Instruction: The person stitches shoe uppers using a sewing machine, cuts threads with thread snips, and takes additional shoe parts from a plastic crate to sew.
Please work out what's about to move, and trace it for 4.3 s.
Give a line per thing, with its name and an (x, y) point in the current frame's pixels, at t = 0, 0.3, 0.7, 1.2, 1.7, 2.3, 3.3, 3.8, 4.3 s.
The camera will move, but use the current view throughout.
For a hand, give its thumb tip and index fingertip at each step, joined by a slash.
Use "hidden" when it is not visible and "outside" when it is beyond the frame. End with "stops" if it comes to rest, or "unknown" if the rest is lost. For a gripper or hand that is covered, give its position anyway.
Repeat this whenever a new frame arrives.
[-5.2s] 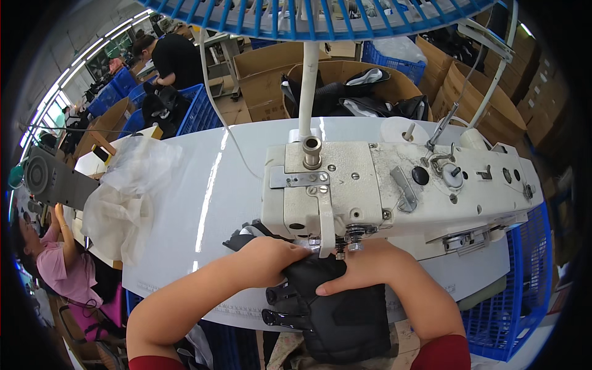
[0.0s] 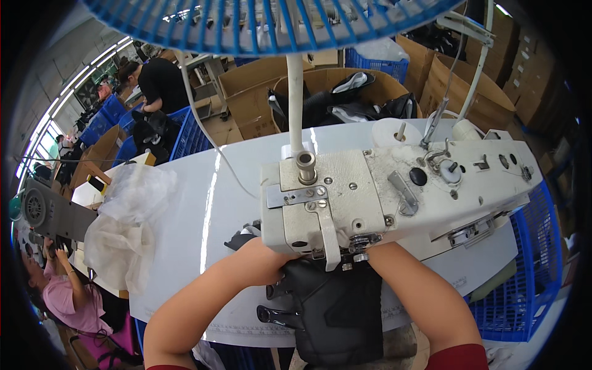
black shoe upper with grey lining: (328, 303) (326, 305) (320, 336) (321, 366) (329, 369) (334, 365) outside outside outside
orange thread snips: hidden hidden (407, 278) (407, 278) (407, 278) (407, 278) (407, 264) (410, 328) (403, 345)
left hand: (275, 269)/(305, 252) (276, 289)/(309, 272) (283, 339)/(311, 321) outside/(328, 364) outside unknown

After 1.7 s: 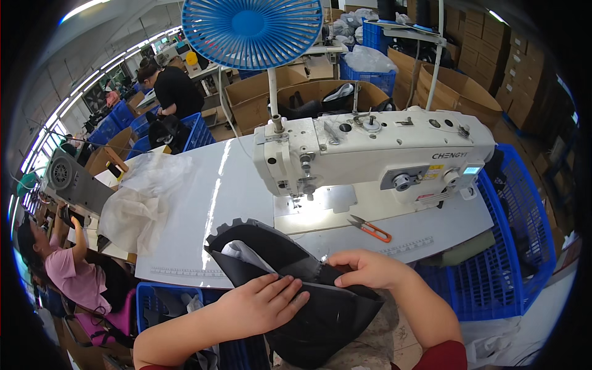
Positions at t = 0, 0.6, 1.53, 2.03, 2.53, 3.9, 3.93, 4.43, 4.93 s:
black shoe upper with grey lining: (301, 294) (306, 297) (302, 295) (301, 297) (301, 302) (298, 301) (298, 300) (200, 277) (236, 132)
orange thread snips: (371, 229) (371, 229) (373, 222) (369, 257) (363, 270) (342, 266) (342, 266) (355, 227) (355, 228)
right hand: (336, 286)/(325, 276) (342, 291)/(334, 283) (380, 232)/(385, 224) (379, 266)/(366, 259) (372, 269)/(360, 269) (343, 275)/(334, 262) (342, 275)/(334, 262) (353, 235)/(357, 228) (360, 233)/(358, 227)

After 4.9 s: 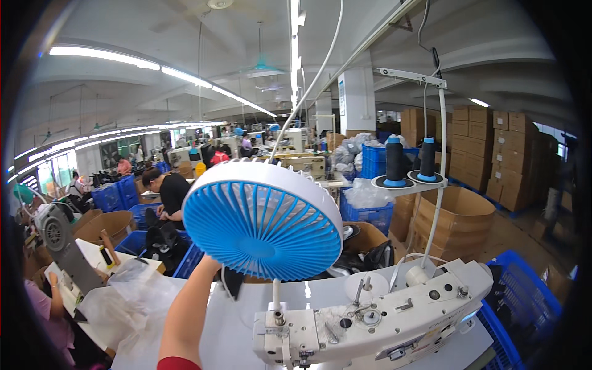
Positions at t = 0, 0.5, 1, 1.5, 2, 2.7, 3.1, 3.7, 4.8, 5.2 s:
left hand: (237, 259)/(231, 247) (219, 315)/(216, 316) (283, 360)/(283, 354) (283, 363)/(280, 354) (289, 363)/(287, 357) (286, 367)/(284, 364) outside (278, 351)/(277, 349) (304, 358)/(304, 352) (294, 353)/(293, 346)
right hand: outside outside outside outside (254, 368)/(264, 356) outside outside outside (325, 347)/(325, 344) (315, 346)/(318, 343)

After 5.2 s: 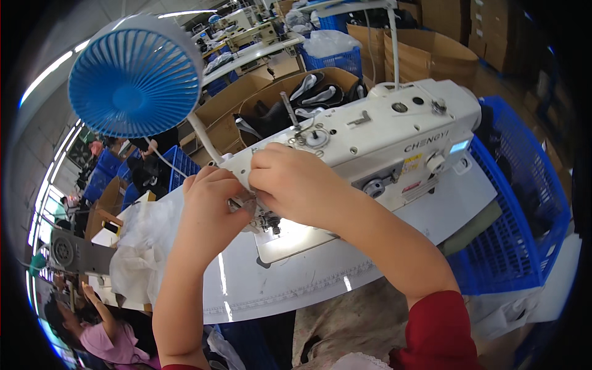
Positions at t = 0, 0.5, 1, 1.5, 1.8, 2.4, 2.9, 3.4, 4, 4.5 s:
left hand: (247, 209)/(242, 201) (232, 212)/(229, 204) (238, 208)/(233, 200) (244, 204)/(242, 197) (242, 206)/(241, 197) (240, 207)/(240, 199) (243, 205)/(243, 197) (251, 204)/(250, 197) (240, 212)/(247, 202) (241, 210)/(245, 201)
right hand: (264, 193)/(264, 188) (260, 194)/(255, 189) (269, 198)/(267, 195) (270, 192)/(268, 188) (271, 194)/(269, 188) (274, 192)/(270, 187) (274, 190)/(270, 184) (278, 186)/(275, 181) (287, 192)/(285, 188) (290, 199)/(292, 194)

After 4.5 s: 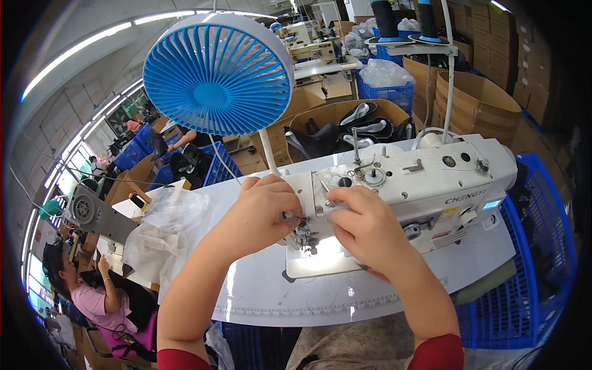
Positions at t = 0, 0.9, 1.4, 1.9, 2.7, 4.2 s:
left hand: (290, 226)/(295, 218) (293, 227)/(295, 220) (291, 229)/(296, 222) (290, 231)/(298, 223) (230, 242)/(231, 237) (437, 296)/(458, 278)
right hand: (337, 226)/(341, 222) (363, 208)/(361, 199) (358, 115)/(370, 125) (374, 89)/(370, 101) (387, 278)/(393, 278) (535, 182)/(540, 180)

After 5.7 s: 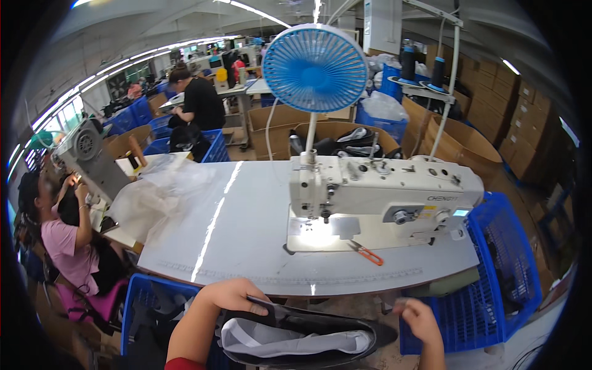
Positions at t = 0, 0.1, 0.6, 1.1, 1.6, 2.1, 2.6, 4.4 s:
black shoe upper with grey lining: (301, 338) (301, 340) (303, 339) (303, 346) (308, 347) (328, 335) (336, 341) (313, 279)
left hand: (265, 314)/(271, 307) (271, 321)/(275, 316) (275, 326)/(274, 324) (282, 324)/(280, 322) (290, 324)/(286, 324) (315, 279)/(320, 277) (317, 302)/(313, 302) (275, 271)/(298, 254)
right hand: (401, 310)/(396, 304) (385, 304)/(376, 293) (326, 314)/(318, 317) outside/(350, 317) outside/(356, 329) (386, 347)/(368, 313) (398, 348)/(380, 316) (336, 254)/(335, 251)

